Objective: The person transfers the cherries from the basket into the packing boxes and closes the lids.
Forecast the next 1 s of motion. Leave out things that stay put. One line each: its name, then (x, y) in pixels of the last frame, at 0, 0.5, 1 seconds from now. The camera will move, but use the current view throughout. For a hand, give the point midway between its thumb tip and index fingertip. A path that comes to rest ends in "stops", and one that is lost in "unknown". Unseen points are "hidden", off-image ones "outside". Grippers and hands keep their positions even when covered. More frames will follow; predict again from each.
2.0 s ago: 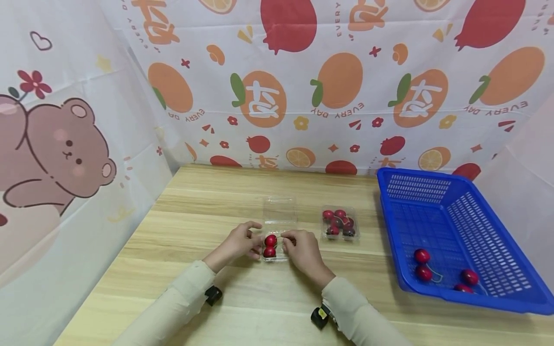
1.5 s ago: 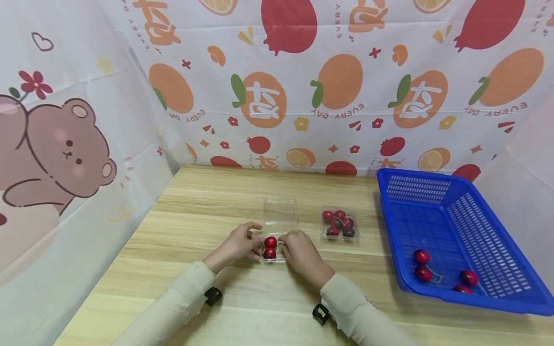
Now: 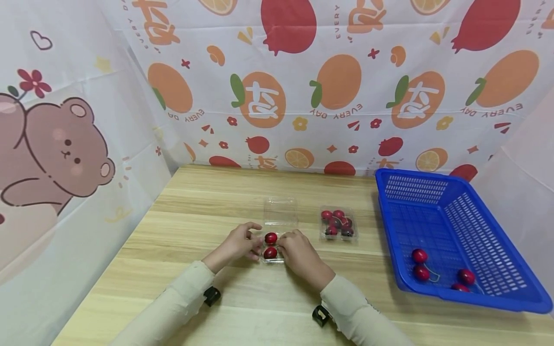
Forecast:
right hand: (262, 250) (257, 246) (273, 236)

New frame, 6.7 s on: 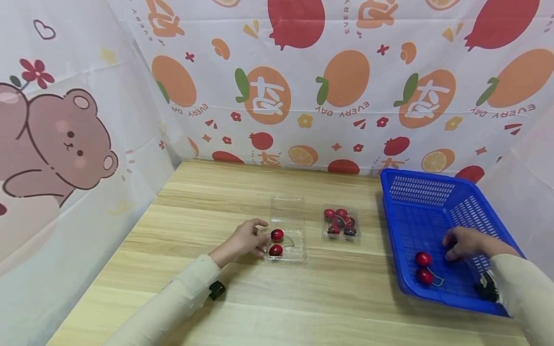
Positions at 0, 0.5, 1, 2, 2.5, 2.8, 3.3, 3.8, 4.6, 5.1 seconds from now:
pair of red cherries: (447, 241) (443, 232) (425, 225) (378, 220) (343, 235) (327, 240) (309, 246) (297, 247) (290, 248) (290, 248)

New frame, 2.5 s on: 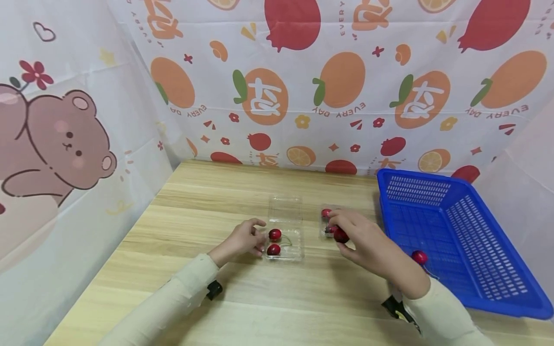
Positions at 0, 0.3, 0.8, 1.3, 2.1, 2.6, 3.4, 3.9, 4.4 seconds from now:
pair of red cherries: (340, 235) (324, 240) (306, 245) (294, 247) (288, 247) stops
right hand: (319, 235) (302, 241) (284, 246) (272, 248) (274, 254) (269, 252) (269, 252) (272, 254) (332, 232)

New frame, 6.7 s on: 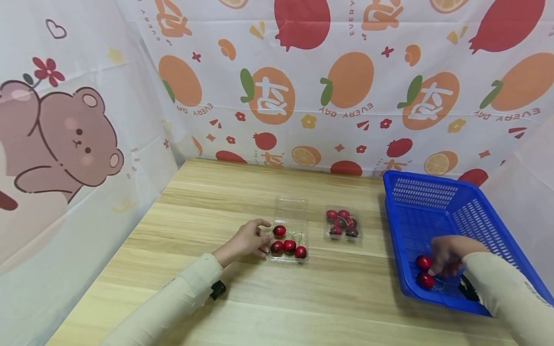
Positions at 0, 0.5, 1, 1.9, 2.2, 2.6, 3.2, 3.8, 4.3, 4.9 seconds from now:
pair of red cherries: (425, 271) (429, 266) (424, 258) (416, 246) (419, 245) (418, 240) (419, 225) (384, 208) (336, 222) (301, 228)

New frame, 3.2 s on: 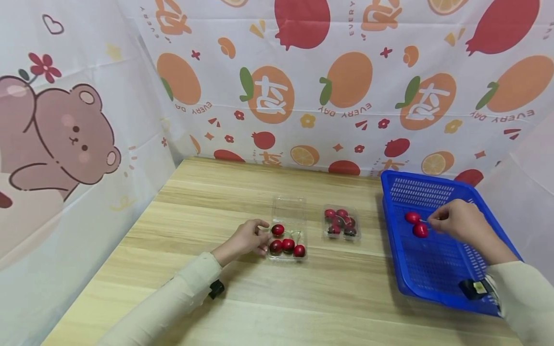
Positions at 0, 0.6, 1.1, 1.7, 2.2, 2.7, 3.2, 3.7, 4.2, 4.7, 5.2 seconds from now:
pair of red cherries: (417, 224) (383, 207) (334, 221) (300, 227) (294, 229) (293, 230) stops
left hand: (256, 233) (256, 233) (256, 233) (257, 232) (257, 232) (257, 233) (256, 233) (256, 233) (256, 232) (254, 230) (255, 209)
right hand: (416, 226) (383, 210) (332, 220) (294, 229) (288, 233) (285, 240) (266, 241) (260, 250) (259, 250) (275, 238) (300, 248)

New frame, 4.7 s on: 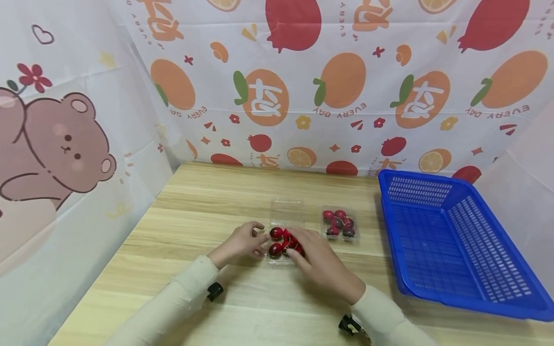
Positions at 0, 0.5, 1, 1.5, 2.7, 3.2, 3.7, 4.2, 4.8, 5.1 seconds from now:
left hand: (252, 234) (252, 212) (254, 196) (255, 196) (255, 186) (255, 202) (258, 238) (260, 253) stops
right hand: (272, 241) (298, 250) (296, 255) (290, 257) stops

